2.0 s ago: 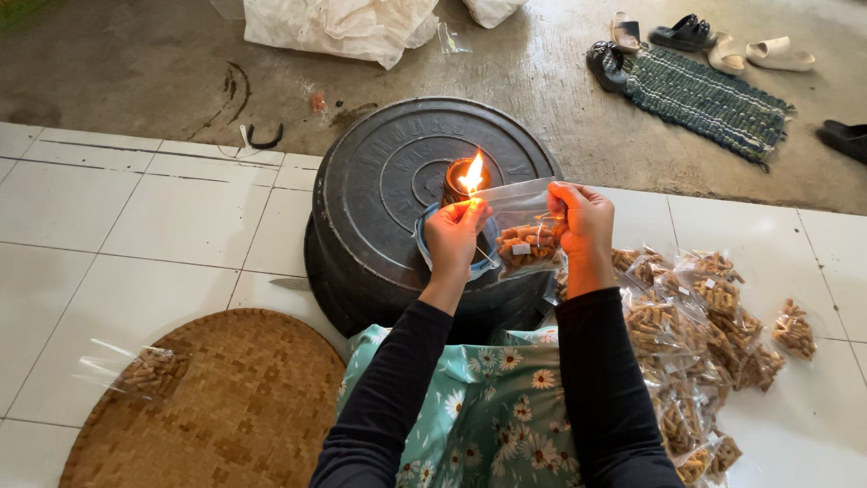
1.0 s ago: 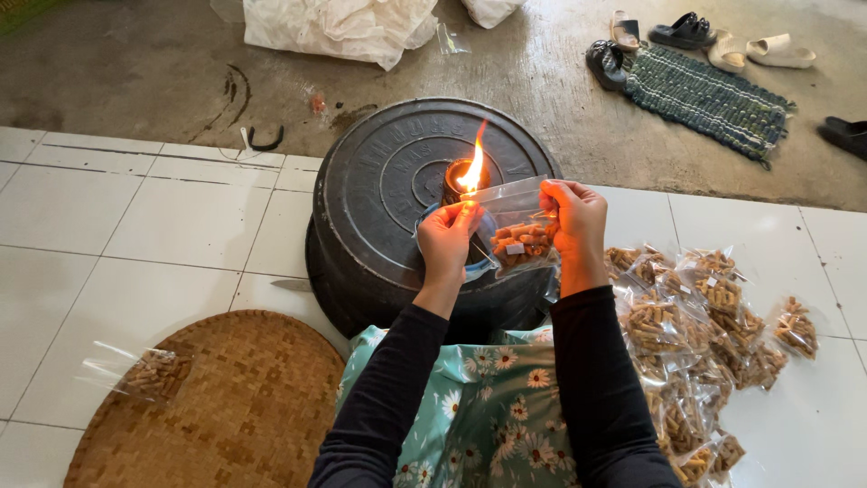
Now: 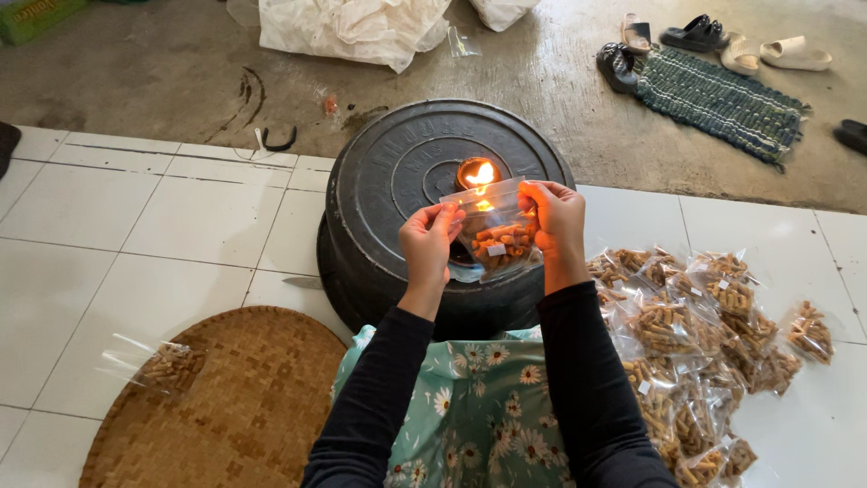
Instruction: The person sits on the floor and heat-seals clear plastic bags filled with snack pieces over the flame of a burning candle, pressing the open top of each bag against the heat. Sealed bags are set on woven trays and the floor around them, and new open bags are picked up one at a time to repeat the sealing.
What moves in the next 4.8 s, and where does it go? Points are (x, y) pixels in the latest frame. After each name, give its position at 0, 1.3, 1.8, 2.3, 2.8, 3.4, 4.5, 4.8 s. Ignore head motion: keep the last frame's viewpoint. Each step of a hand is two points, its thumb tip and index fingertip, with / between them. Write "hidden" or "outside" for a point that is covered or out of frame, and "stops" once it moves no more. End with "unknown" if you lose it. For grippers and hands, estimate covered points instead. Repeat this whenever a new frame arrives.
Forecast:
clear plastic bag of snack sticks: (499, 236) (488, 235) (511, 233) (529, 234) (519, 232) (477, 236) (518, 230) (538, 232)
left hand: (448, 205)/(451, 207) (435, 204)/(441, 206) (458, 201)/(463, 203) (481, 198)/(485, 200) (468, 200)/(474, 201) (426, 204)/(431, 205) (470, 195)/(476, 196) (492, 194)/(496, 195)
right hand: (525, 183)/(527, 186) (519, 182)/(517, 185) (541, 182)/(540, 186) (565, 182)/(564, 185) (552, 182)/(551, 185) (508, 184)/(506, 186) (553, 179)/(553, 182) (577, 181)/(576, 184)

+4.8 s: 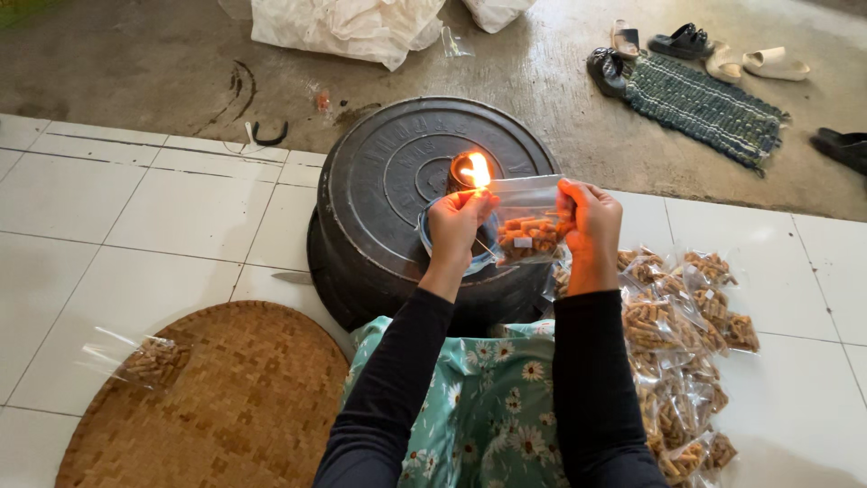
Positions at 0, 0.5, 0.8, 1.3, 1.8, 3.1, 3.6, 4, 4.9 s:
clear plastic bag of snack sticks: (528, 229) (493, 381) (487, 391) (466, 402) (500, 403) hidden (692, 447) stops
clear plastic bag of snack sticks: (146, 362) (146, 362) (146, 362) (146, 362) (146, 362) (151, 354) (327, 342) (455, 366) (477, 360)
left hand: (484, 191)/(488, 192) (444, 325)/(448, 328) (446, 335)/(437, 312) (450, 346)/(444, 333) (458, 379)/(459, 366) (155, 351)/(163, 356) (329, 351)/(334, 346) (491, 381)/(499, 382) (450, 291)/(443, 275)
right hand: (567, 180)/(566, 182) (543, 309)/(535, 311) (508, 320)/(494, 314) (464, 351)/(458, 333) (529, 364)/(521, 356) (642, 288)/(644, 282) (486, 319)/(480, 278) (501, 346)/(486, 323) (531, 293)/(522, 282)

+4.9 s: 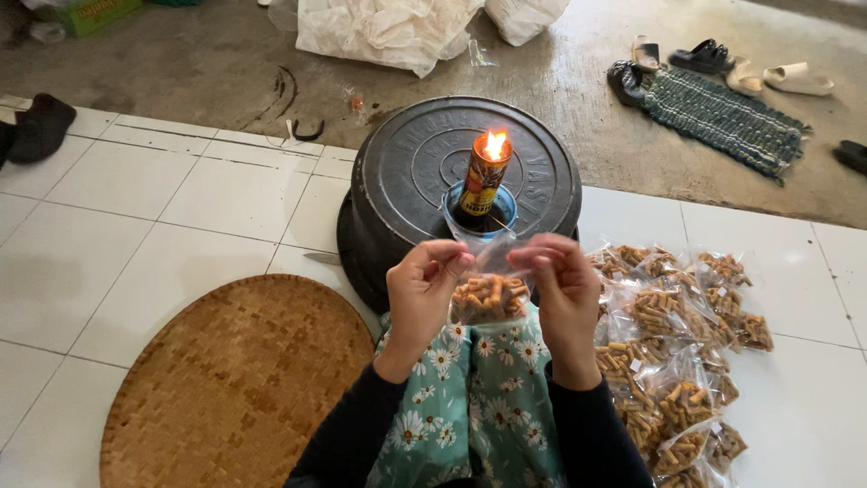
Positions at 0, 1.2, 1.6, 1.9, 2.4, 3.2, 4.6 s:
clear plastic bag of snack sticks: (488, 290) (497, 291) (499, 284) (506, 288) (509, 290) (512, 296) (502, 306)
left hand: (467, 253)/(461, 239) (476, 281)/(469, 271) (478, 260)/(480, 248) (502, 265)/(496, 261) (503, 267)/(497, 264) (475, 264)/(475, 270) (487, 277)/(443, 270)
right hand: (539, 256)/(532, 248) (552, 279)/(547, 274) (541, 265)/(543, 257) (544, 264)/(543, 260) (513, 265)/(515, 261) (532, 264)/(537, 268) (540, 267)/(545, 267)

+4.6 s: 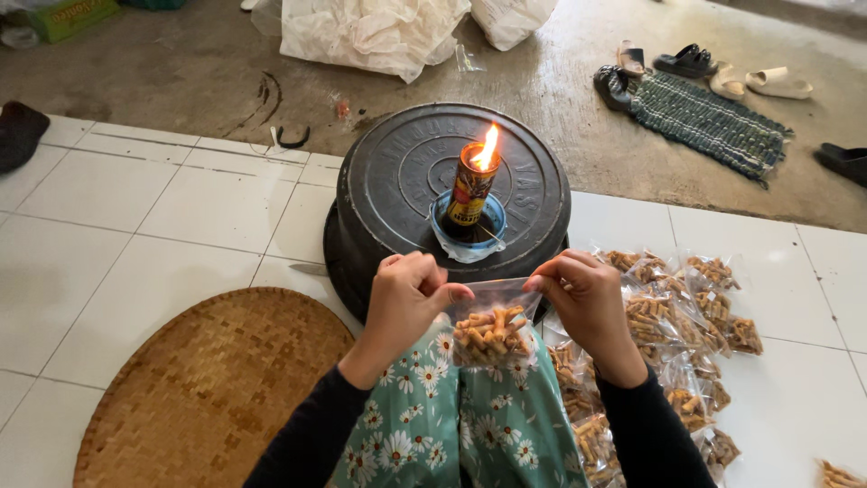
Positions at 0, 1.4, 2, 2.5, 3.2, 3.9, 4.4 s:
clear plastic bag of snack sticks: (492, 327) (480, 255) (464, 256) (467, 252) (467, 250) (471, 248) (476, 245)
left hand: (477, 291)/(432, 284) (441, 215)/(444, 214) (421, 223)/(425, 223) (417, 214)/(427, 216) (420, 206)/(427, 211) (427, 207)/(432, 210) (433, 203)/(437, 205)
right hand: (530, 278)/(536, 278) (496, 199)/(486, 204) (480, 200)/(477, 203) (485, 196)/(482, 201) (491, 196)/(488, 198) (499, 195)/(494, 196) (507, 192)/(501, 194)

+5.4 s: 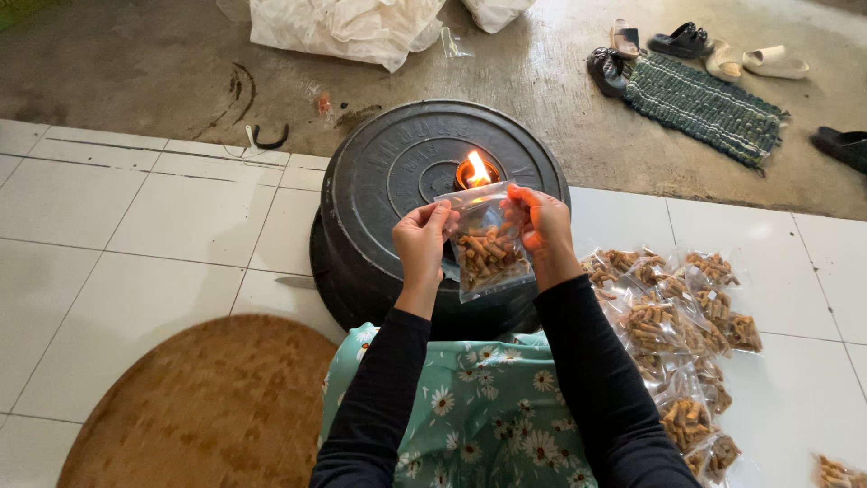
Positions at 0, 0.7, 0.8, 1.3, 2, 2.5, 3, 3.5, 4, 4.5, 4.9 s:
clear plastic bag of snack sticks: (488, 245) (501, 238) (504, 237) (517, 239) (532, 238) (533, 234) (530, 233) (523, 232) (512, 234) (500, 234) (495, 239)
left hand: (443, 203)/(447, 205) (456, 199)/(460, 202) (459, 199)/(463, 202) (473, 198)/(477, 203) (491, 199)/(494, 202) (487, 200)/(491, 203) (481, 203)/(486, 204) (472, 204)/(476, 207) (460, 205)/(464, 208) (450, 210)/(453, 212) (443, 215)/(447, 219)
right hand: (518, 188)/(515, 191) (533, 183)/(531, 185) (536, 183)/(534, 185) (550, 182)/(548, 188) (567, 182)/(565, 186) (566, 174)/(562, 179) (560, 172)/(558, 174) (549, 169)/(547, 172) (534, 169)/(534, 172) (520, 171)/(520, 176) (513, 173)/(512, 179)

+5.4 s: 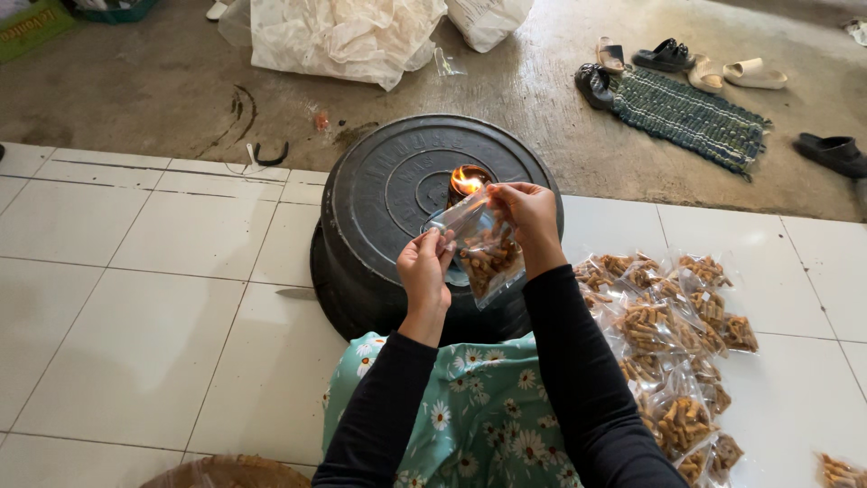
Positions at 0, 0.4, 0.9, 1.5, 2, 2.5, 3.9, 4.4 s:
clear plastic bag of snack sticks: (485, 252) (483, 256) (487, 248) (498, 238) (508, 235) (521, 232) (468, 270) (479, 376)
left hand: (433, 230)/(435, 234) (430, 236)/(432, 239) (434, 229)/(435, 233) (449, 212)/(453, 215) (464, 206)/(466, 209) (477, 204)/(480, 208) (414, 257)/(415, 258) (460, 333)/(459, 325)
right hand: (496, 185)/(494, 187) (493, 190)/(491, 192) (499, 184)/(495, 190) (512, 174)/(514, 177) (528, 172)/(528, 175) (546, 173)/(544, 177) (488, 204)/(485, 203) (495, 322)/(486, 313)

